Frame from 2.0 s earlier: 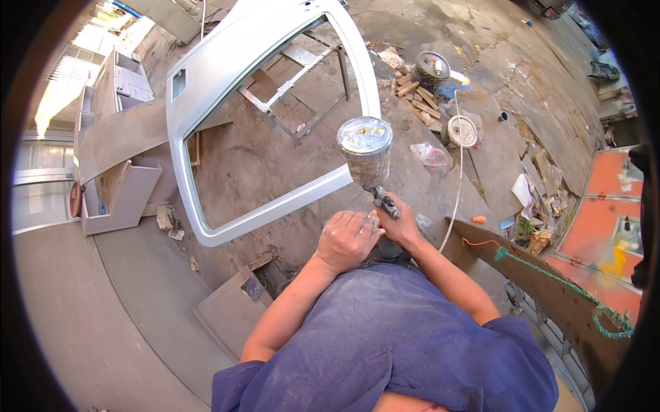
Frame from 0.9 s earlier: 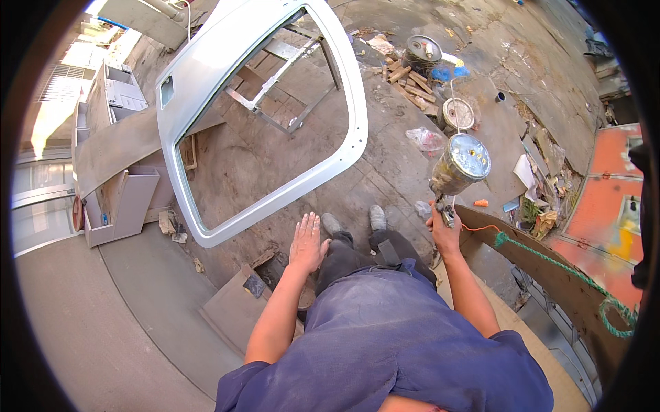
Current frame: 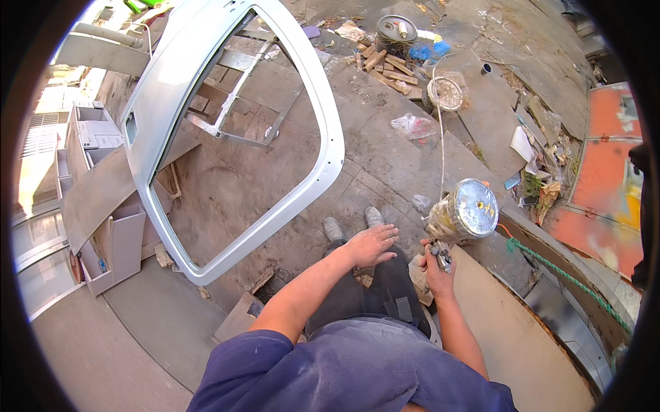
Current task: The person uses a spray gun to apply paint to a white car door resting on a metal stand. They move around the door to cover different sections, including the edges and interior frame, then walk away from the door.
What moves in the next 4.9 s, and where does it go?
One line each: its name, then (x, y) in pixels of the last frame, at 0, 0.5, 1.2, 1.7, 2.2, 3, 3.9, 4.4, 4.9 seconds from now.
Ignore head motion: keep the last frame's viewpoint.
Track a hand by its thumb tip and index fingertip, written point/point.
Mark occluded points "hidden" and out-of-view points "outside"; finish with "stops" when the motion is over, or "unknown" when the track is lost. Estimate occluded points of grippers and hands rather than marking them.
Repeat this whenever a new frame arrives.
paint-stained metal spray gun with cup: (456, 221) (493, 188) (491, 201) (488, 202) (486, 196) (498, 194) (486, 186) stops
left hand: (392, 254)/(395, 234) (300, 250)/(296, 242) (461, 244)/(458, 235) (462, 246)/(457, 241) (460, 242)/(454, 233) (467, 257)/(462, 250) stops
right hand: (428, 249)/(425, 245) (457, 217)/(458, 218) (455, 233)/(464, 220) (451, 236)/(457, 220) (452, 232)/(458, 216) (453, 229)/(463, 220) (447, 232)/(463, 212) stops

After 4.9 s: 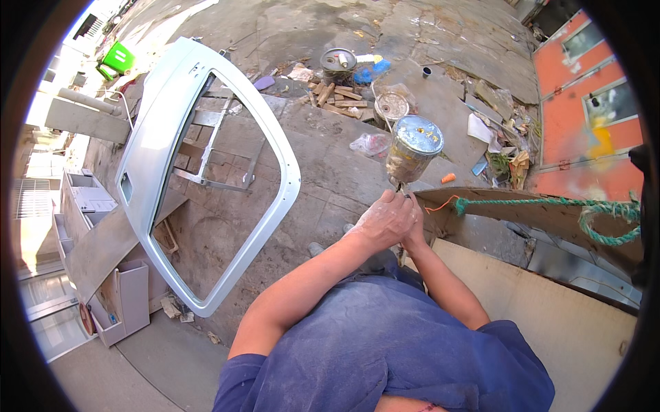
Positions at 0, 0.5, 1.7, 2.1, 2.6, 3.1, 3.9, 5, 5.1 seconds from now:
paint-stained metal spray gun with cup: (409, 159) (423, 165) (429, 173) (429, 173) (429, 173) (429, 173) (351, 164) (287, 220) (295, 213)
left hand: (406, 217)/(402, 212) (387, 205)/(381, 205) (407, 211)/(405, 204) (408, 211)/(405, 204) (409, 210)/(404, 203) (410, 210)/(404, 202) (299, 319)/(297, 324) (306, 346)/(308, 348) (306, 347)/(308, 349)
right hand: (389, 209)/(403, 189) (399, 203)/(401, 201) (405, 210)/(406, 203) (405, 210)/(407, 205) (405, 209)/(407, 204) (405, 209)/(407, 203) (353, 202)/(355, 208) (305, 257)/(312, 262) (310, 250)/(316, 254)

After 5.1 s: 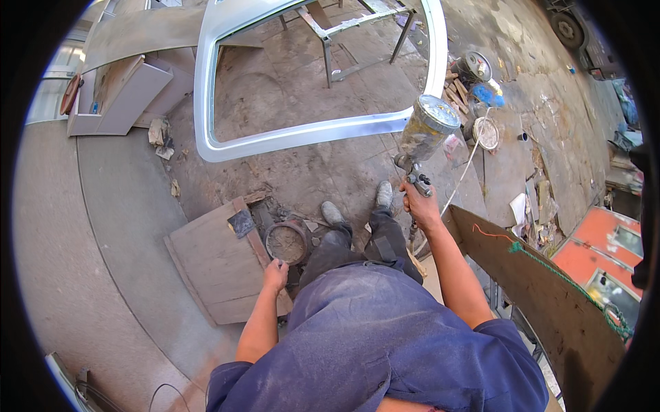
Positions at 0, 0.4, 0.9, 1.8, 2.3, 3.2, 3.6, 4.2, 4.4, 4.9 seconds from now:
paint-stained metal spray gun with cup: (421, 141) (449, 146) (308, 125) (371, 135) (481, 155) (502, 51) (480, 96) (514, 46) (523, 31) (508, 66)
left hand: (286, 263)/(283, 266) (286, 269)/(285, 273) (282, 285)/(281, 289) (277, 275)/(277, 280) (282, 260)/(281, 264) (325, 262)/(321, 266) (314, 233)/(313, 240) (319, 238)/(318, 244) (336, 245)/(336, 250) (399, 237)/(393, 244)
right hand: (404, 181)/(404, 188) (419, 181)/(417, 189) (307, 176)/(312, 183) (359, 183)/(363, 191) (447, 188)/(443, 196) (492, 85)/(492, 97) (485, 144)/(486, 153) (509, 84)/(510, 93) (514, 62)/(514, 72) (522, 103)/(525, 109)

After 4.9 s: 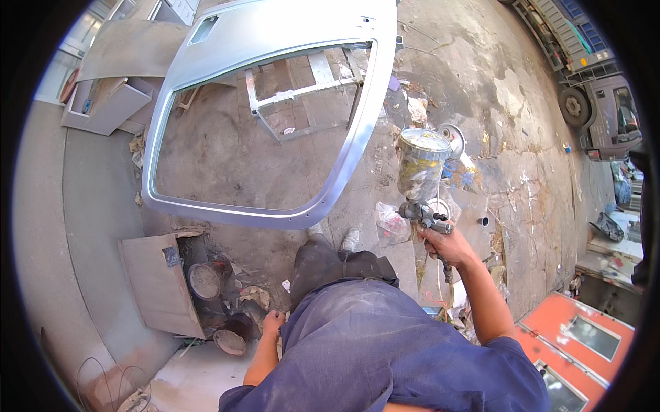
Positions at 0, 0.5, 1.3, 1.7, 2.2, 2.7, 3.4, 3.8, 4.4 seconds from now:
paint-stained metal spray gun with cup: (422, 178) (468, 54) (437, 47) (419, 90) (488, 44) (459, 162) (467, 101) (422, 147) (419, 122)
left hand: (283, 311)/(279, 315) (301, 287)/(299, 290) (327, 292)/(328, 299) (324, 292)/(323, 299) (328, 302)/(328, 308) (315, 277)/(310, 282) (373, 239)/(357, 238) (376, 245)/(365, 244) (373, 247)/(364, 245)
right hand: (421, 228)/(423, 235) (460, 93)/(462, 100) (448, 96)/(452, 102) (439, 133)/(444, 140) (475, 72)/(474, 76) (456, 198)/(452, 199) (448, 119)/(444, 122) (412, 169)/(411, 163) (408, 140)/(404, 142)

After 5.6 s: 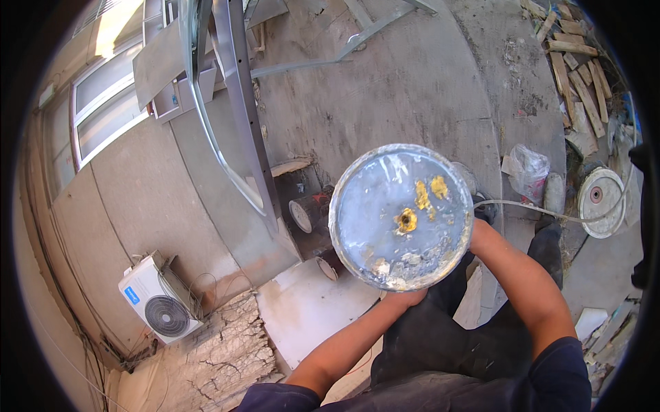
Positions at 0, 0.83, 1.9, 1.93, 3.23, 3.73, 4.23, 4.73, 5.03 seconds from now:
paint-stained metal spray gun with cup: (404, 218) (350, 266) hidden hidden hidden hidden hidden hidden hidden
left hand: (433, 266)/(426, 256) (433, 263)/(424, 255) (456, 246)/(444, 225) (449, 252)/(438, 230) (406, 231)/(404, 226) (414, 240)/(414, 237) (433, 188)/(434, 190) (426, 33)/(435, 52) outside
right hand: (418, 233)/(403, 210) (397, 258)/(379, 237) unknown

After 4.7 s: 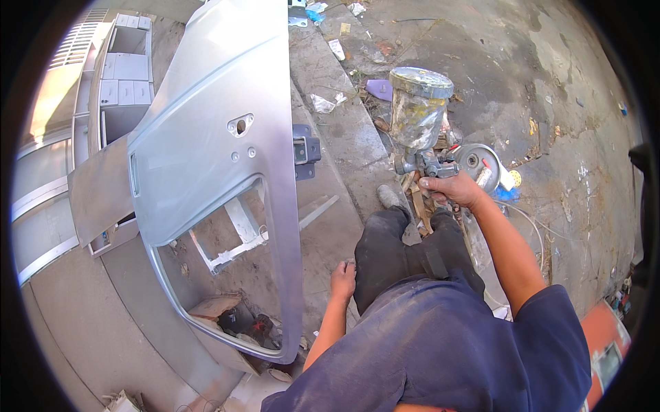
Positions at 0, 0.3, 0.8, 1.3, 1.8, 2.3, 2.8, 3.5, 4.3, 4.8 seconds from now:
paint-stained metal spray gun with cup: (420, 126) (406, 97) (401, 107) (370, 141) (441, 107) (457, 126) (460, 132) (464, 132) (309, 115) (339, 77)
left hand: (351, 262)/(352, 264) (334, 221)/(332, 212) (410, 244)/(392, 232) (406, 238)/(396, 233) (345, 203)/(333, 196) (310, 187)/(297, 173) (307, 182)/(286, 171) (307, 182)/(282, 174) (381, 280)/(370, 279) (392, 287)/(383, 284)
right hand: (422, 178)/(418, 176) (406, 149)/(404, 151) (395, 150)/(391, 155) (382, 183)/(378, 186) (432, 156)/(429, 158) (454, 178)/(450, 182) (458, 184)/(455, 188) (462, 185)/(458, 189) (363, 179)/(362, 172) (379, 152)/(375, 144)

